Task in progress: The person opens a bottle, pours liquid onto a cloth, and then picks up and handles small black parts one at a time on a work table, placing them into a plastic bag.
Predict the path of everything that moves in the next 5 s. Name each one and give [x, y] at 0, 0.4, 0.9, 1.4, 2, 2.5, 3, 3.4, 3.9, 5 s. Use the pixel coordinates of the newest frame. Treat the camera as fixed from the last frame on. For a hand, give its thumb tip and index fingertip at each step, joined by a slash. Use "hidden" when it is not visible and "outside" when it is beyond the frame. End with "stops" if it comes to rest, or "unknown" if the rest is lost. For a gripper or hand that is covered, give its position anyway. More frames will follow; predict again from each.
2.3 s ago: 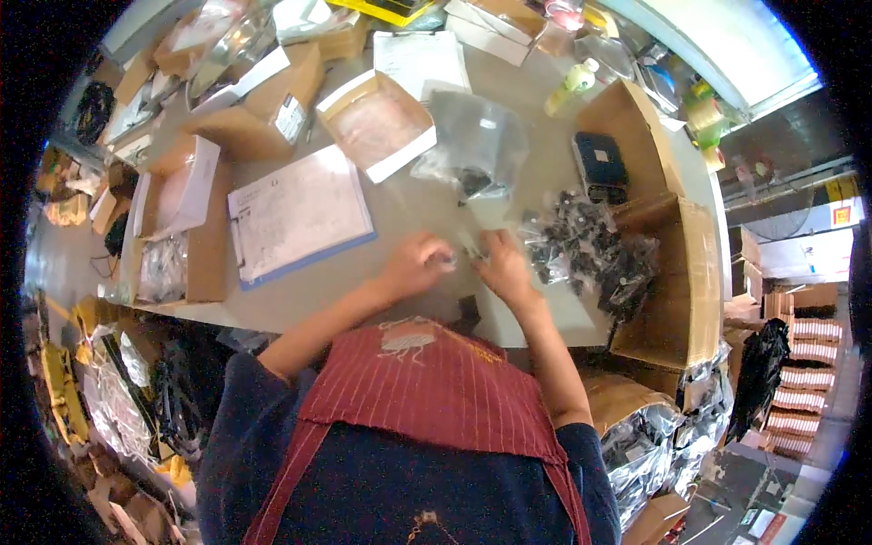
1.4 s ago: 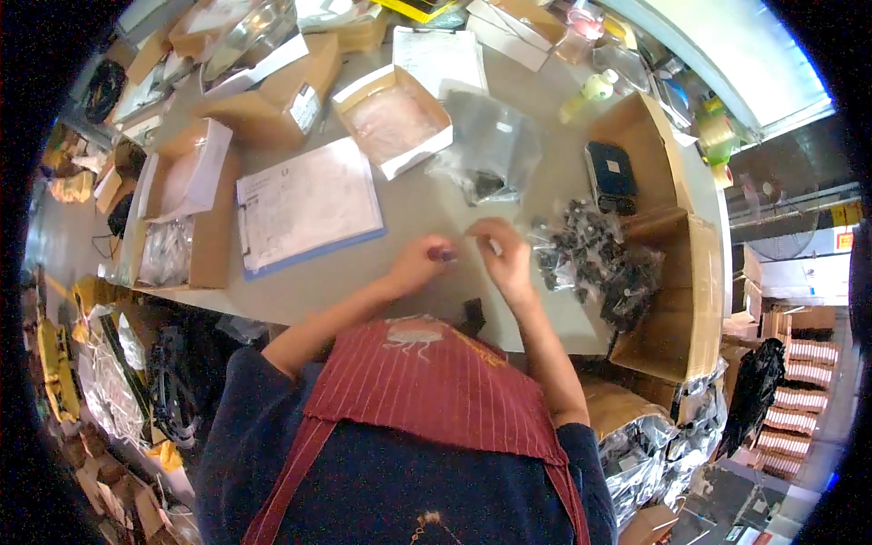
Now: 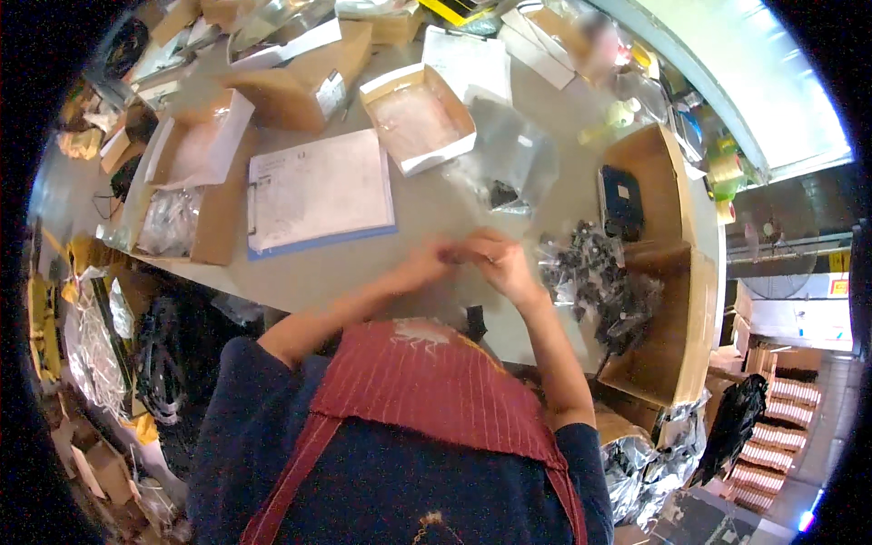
small clear zip bag: [454, 255] [455, 255] [454, 257] [453, 254] [459, 255] [469, 252] [453, 274] [459, 284] [478, 244] [500, 268]
left hand: [457, 273]/[464, 255] [459, 275]/[465, 258] [455, 272]/[459, 258] [457, 274]/[458, 262] [456, 270]/[461, 255] [463, 248]/[463, 241] [445, 271]/[445, 266] [450, 274]/[448, 268] [466, 256]/[472, 235] [488, 276]/[496, 264]
right hand: [474, 252]/[466, 244] [478, 240]/[472, 230] [505, 216]/[497, 199] [497, 235]/[497, 224] [478, 262]/[471, 250] [479, 256]/[483, 249] [457, 278]/[458, 277] [480, 289]/[473, 295] [496, 249]/[494, 230] [519, 263]/[509, 266]

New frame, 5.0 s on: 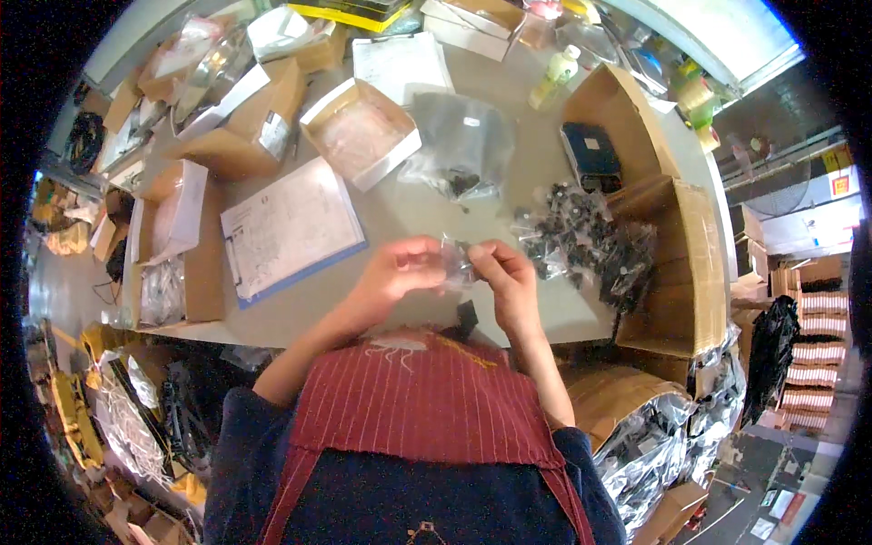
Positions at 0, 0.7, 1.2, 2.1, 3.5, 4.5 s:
left hand: [443, 276]/[453, 262] [444, 276]/[448, 262] [445, 284]/[449, 264] [377, 151]/[372, 148] [411, 267]/[416, 263] [406, 262]/[398, 264]
right hand: [476, 254]/[469, 260] [466, 272]/[467, 266] [463, 270]/[466, 266] [479, 260]/[474, 251] [459, 201]/[453, 178] [499, 233]/[493, 209]

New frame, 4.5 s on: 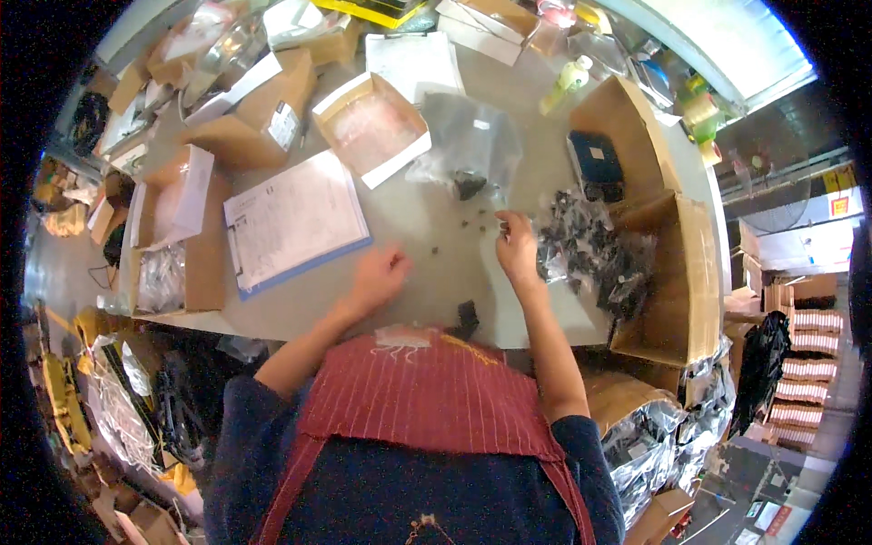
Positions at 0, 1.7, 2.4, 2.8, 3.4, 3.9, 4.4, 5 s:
left hand: [409, 262]/[402, 264] [416, 270]/[413, 258] stops
right hand: [502, 238]/[498, 213] [440, 256]/[431, 249] [459, 194]/[467, 185] [451, 196]/[458, 186] [459, 209]/[452, 212] [431, 243]/[422, 245] [459, 203]/[462, 202] [465, 204]/[468, 200]

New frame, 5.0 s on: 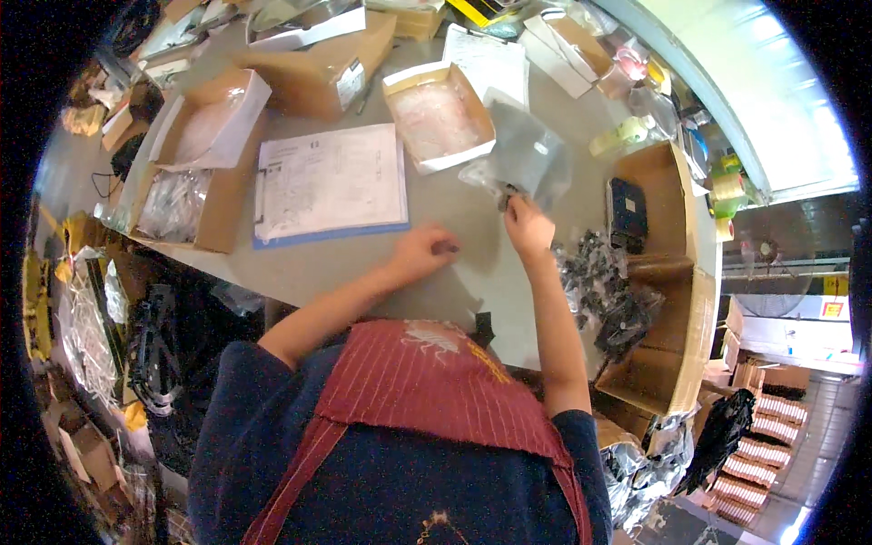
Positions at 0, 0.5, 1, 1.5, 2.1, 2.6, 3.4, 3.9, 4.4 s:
small clear zip bag: [448, 249] [447, 248] [451, 244] [457, 247] [456, 249] [462, 255] [495, 263] [511, 259] [520, 264]
left hand: [455, 259]/[456, 247] [454, 262]/[455, 249] [454, 259]/[457, 242] [462, 259]/[464, 249] [457, 251]/[455, 249] [461, 247]/[458, 248] [485, 268]/[484, 261] [496, 275]/[502, 263] [501, 283]/[507, 270]
right hand: [513, 210]/[515, 207] [512, 213]/[508, 212] [465, 241]/[467, 236] [479, 259]/[474, 247] [468, 258]/[473, 248] [472, 263]/[476, 257] [509, 270]/[508, 250] [520, 286]/[530, 255] [519, 289]/[536, 256]

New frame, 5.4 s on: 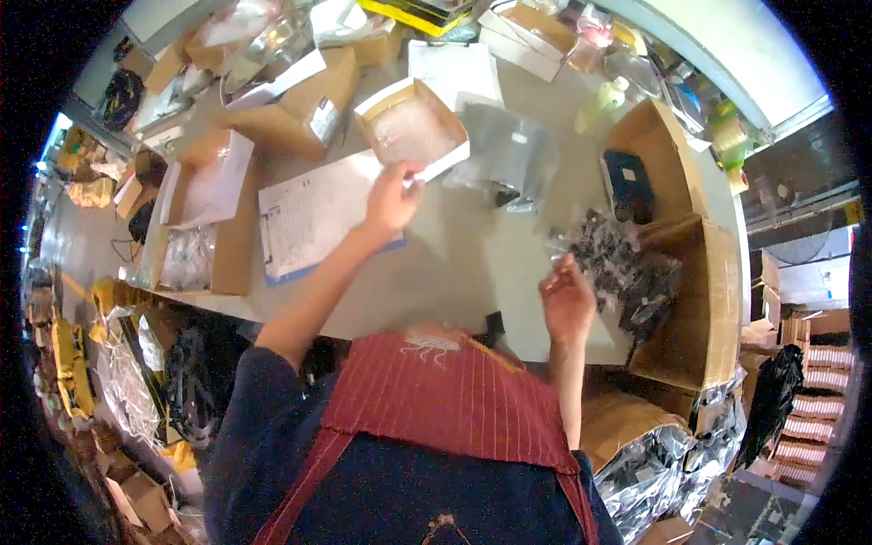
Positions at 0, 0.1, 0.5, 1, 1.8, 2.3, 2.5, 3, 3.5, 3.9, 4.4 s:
large clear plastic bag: [505, 158] [505, 158] [505, 158] [505, 158] [500, 162] [465, 163] [472, 163] [469, 163] [493, 143] [503, 138] [503, 163]
small clear zip bag: hidden hidden hidden [409, 152] [407, 252] [386, 240] [392, 237] [393, 205] hidden hidden hidden
heap of small black parts: [504, 195] [504, 195] [504, 195] [504, 195] [503, 208] [452, 198] [455, 200] [454, 196] [499, 178] [506, 172] [501, 192]
left hand: [418, 189]/[418, 172] [405, 163]/[407, 148] [410, 143]/[409, 142] [398, 144]/[402, 138] [408, 259]/[405, 252] [388, 241]/[385, 239] [391, 237]/[389, 234] [397, 206]/[394, 201] [467, 111]/[466, 115] [501, 91]/[506, 96] [489, 100]/[492, 102]
right hand: [584, 269]/[577, 255] [554, 269]/[546, 258] [535, 263]/[528, 255] [536, 216]/[508, 217] [545, 169]/[549, 179] [493, 177]/[501, 191] [482, 199]/[489, 212] [504, 184]/[503, 198] [532, 120]/[533, 126] [527, 99]/[518, 106] [526, 138]/[519, 134]

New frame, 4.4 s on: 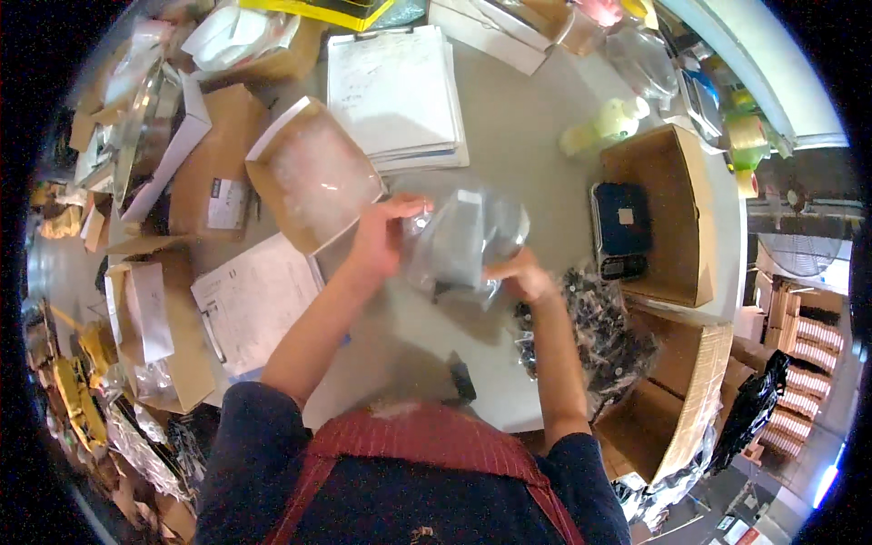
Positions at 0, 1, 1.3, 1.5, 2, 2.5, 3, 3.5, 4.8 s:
pile of small filled bags: [575, 324] [575, 324] [575, 324] [575, 324] [575, 324] [575, 324] [619, 366] [625, 468] [625, 468]
heap of small black parts: [456, 289] [455, 289] [446, 303] [438, 305] [445, 320] [437, 324] stops
left hand: [413, 206]/[423, 199] [432, 246]/[440, 245] [449, 259]/[451, 263] [451, 273]/[450, 273] [429, 320]/[432, 324] [368, 445]/[374, 436] [353, 510]/[349, 491] [378, 521]/[374, 502] [426, 515]/[430, 504]
right hand: [486, 267]/[480, 234] [517, 271]/[506, 252] [512, 255]/[509, 228] [515, 253]/[507, 236] [505, 330]/[495, 315] [547, 434]/[552, 413] [593, 445]/[593, 437] [524, 467]/[559, 444] outside/[497, 528]

